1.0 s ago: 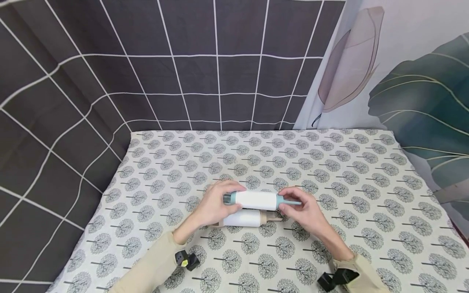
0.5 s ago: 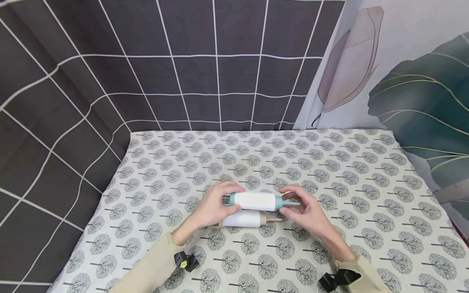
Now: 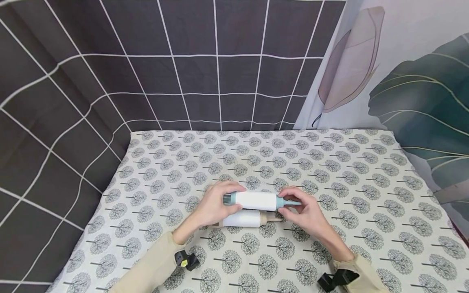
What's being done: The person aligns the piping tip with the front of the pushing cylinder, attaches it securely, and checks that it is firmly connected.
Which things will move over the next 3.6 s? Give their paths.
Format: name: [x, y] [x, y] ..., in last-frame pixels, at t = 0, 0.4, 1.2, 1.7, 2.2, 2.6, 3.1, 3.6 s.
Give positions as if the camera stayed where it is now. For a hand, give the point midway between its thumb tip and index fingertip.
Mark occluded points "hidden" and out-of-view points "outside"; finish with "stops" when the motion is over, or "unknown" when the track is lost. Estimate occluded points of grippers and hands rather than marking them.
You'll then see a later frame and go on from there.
white and teal piping syringe: [256, 201] [257, 199] [258, 198] [257, 196] stops
right hand: [283, 205] [284, 204] [284, 201] [283, 199] [292, 192] [299, 189] stops

